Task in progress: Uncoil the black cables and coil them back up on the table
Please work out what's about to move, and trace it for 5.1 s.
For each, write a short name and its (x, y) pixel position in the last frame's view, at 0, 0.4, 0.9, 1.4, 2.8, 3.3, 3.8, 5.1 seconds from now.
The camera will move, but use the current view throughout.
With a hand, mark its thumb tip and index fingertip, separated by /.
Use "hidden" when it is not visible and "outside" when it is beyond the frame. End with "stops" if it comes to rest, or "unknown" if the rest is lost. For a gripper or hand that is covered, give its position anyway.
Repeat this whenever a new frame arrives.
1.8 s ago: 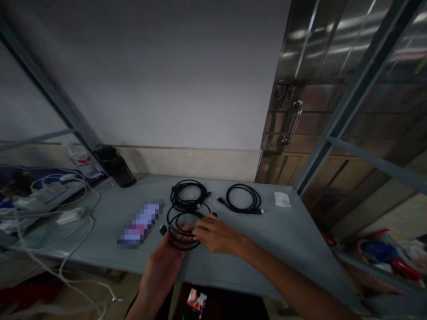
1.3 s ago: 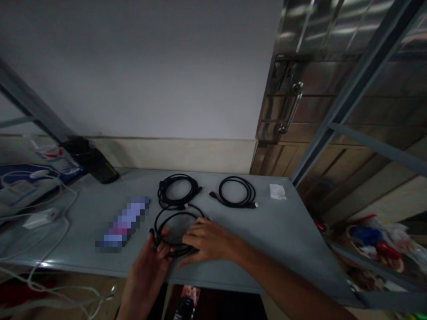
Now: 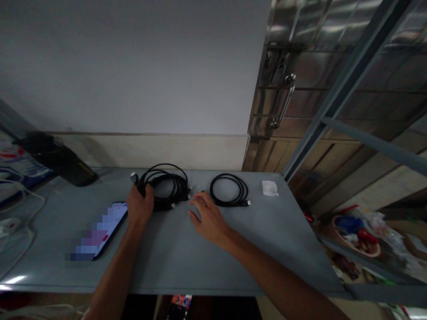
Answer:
black cable: (162, 185) (164, 189) (176, 187) stops
black cable: (229, 190) (229, 190) (227, 192) (226, 189) (206, 189) (214, 186) (220, 185) (188, 199)
left hand: (151, 186)/(147, 185) (155, 191)/(140, 188) (160, 189)/(151, 188) (161, 187)/(153, 181) (171, 188)/(176, 191) (155, 182)/(161, 180) (152, 181)/(159, 179) (160, 185)/(172, 178)
right hand: (190, 214)/(188, 205) (202, 203)/(207, 188) (208, 201)/(214, 198) (208, 194)/(215, 193) (212, 189)/(211, 191) (272, 160)/(271, 173) unknown

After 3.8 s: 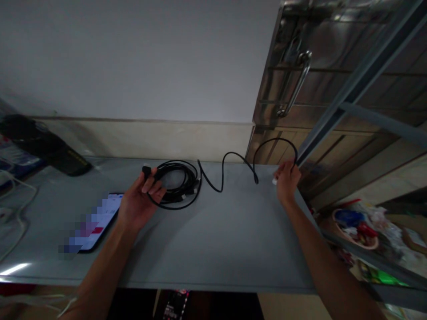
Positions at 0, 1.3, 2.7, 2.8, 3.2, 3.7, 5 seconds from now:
black cable: (221, 177) (186, 191) (194, 205) (194, 203) (195, 211) (199, 213) (209, 205)
left hand: (146, 172)/(154, 170) (155, 176)/(168, 169) (173, 185)/(190, 191) (174, 187)/(186, 194) (183, 196)/(188, 198) (187, 202)/(197, 197) (191, 200)/(200, 192)

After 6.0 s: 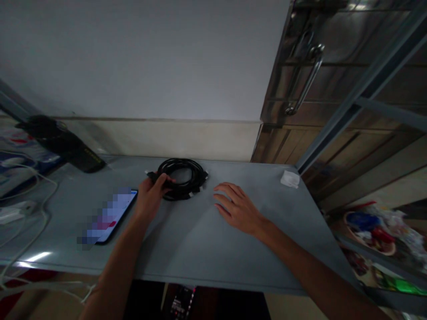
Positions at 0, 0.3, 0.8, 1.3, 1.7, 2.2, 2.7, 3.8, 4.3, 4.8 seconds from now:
black cable: (181, 179) (181, 179) (180, 179) (206, 192) (211, 197) (211, 206) (212, 210) (212, 221) stops
black cable: (181, 178) (181, 178) (181, 178) (207, 192) (212, 197) (211, 206) (212, 209) (212, 219) stops
thick coil of black cable: (182, 181) (182, 181) (181, 181) (206, 194) (211, 199) (211, 208) (212, 211) (212, 221) stops
left hand: (168, 173)/(167, 176) (168, 177)/(155, 169) (174, 180)/(155, 169) (195, 190)/(190, 176) (195, 197)/(196, 176) (198, 198)/(200, 181) (201, 200)/(202, 183) (196, 189)/(200, 187) (178, 180)/(183, 182) (178, 181)/(183, 182)
right hand: (217, 205)/(211, 199) (216, 207)/(213, 204) (215, 209)/(212, 205) (207, 225)/(206, 197) (206, 233)/(211, 214) (212, 226)/(215, 203) (226, 198)/(217, 185) (232, 184)/(228, 180) (243, 176)/(240, 177) (240, 184)/(237, 185)

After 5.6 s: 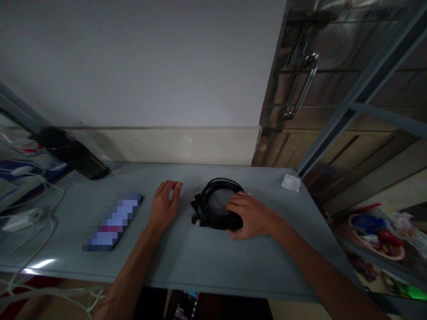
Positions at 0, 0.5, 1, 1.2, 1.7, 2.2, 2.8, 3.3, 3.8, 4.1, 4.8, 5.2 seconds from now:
black cable: (220, 204) (228, 192) (228, 192) (228, 192) (228, 192) (228, 192) (228, 192) (228, 192) (228, 192) (228, 192) (235, 187) (235, 187)
black cable: (220, 203) (228, 191) (228, 191) (228, 191) (228, 191) (228, 191) (228, 191) (228, 191) (228, 191) (228, 191) (236, 186) (235, 186)
thick coil of black cable: (220, 205) (228, 194) (228, 193) (228, 193) (228, 193) (228, 193) (228, 193) (228, 193) (228, 193) (228, 193) (236, 189) (237, 189)
right hand: (229, 232)/(228, 219) (241, 197)/(240, 181) (248, 185)/(247, 184) (250, 184)/(248, 186) (249, 184)/(248, 187) (249, 184)/(247, 188) (248, 184)/(247, 188) (248, 185)/(247, 189) (235, 199)/(239, 196) (218, 231)/(218, 201) (233, 206)/(236, 198) (232, 201)/(236, 197)

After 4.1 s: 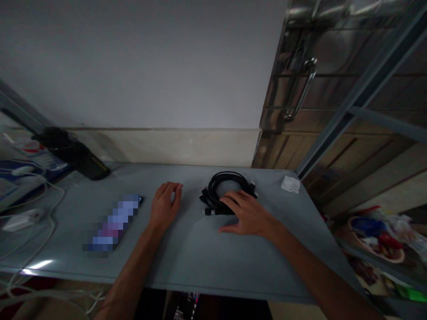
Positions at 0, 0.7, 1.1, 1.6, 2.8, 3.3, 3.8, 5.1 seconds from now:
black cable: (228, 192) (236, 188) (235, 188) (235, 188) (235, 188) (235, 188) (236, 192) (231, 193)
black cable: (228, 192) (236, 187) (236, 187) (236, 188) (251, 123) (266, 113) (282, 103) hidden
thick coil of black cable: (228, 194) (236, 190) stops
left hand: (181, 188)/(184, 189) (180, 187)/(182, 188) (180, 187)/(182, 188) (179, 187)/(181, 188) (183, 189)/(183, 187) (216, 182)/(214, 167) (217, 173)/(219, 171) (218, 177)/(212, 166)
right hand: (218, 232)/(219, 202) (233, 207)/(236, 200) (232, 202)/(236, 198) (234, 198)/(233, 191) (267, 96)/(258, 116) unknown

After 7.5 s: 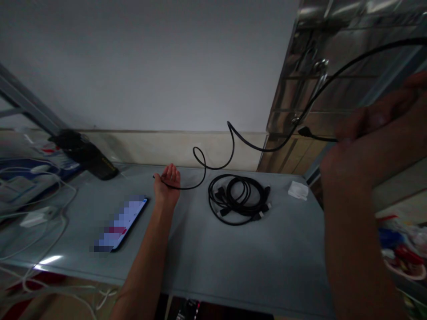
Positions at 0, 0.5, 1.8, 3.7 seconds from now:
black cable: (247, 144) (201, 162) (177, 222) (179, 217)
left hand: (153, 176)/(165, 165) (185, 167)/(194, 159) (177, 227)/(159, 208) unknown
right hand: outside/(387, 85) (202, 170)/(197, 169) (195, 231)/(193, 226) (234, 197)/(235, 198)

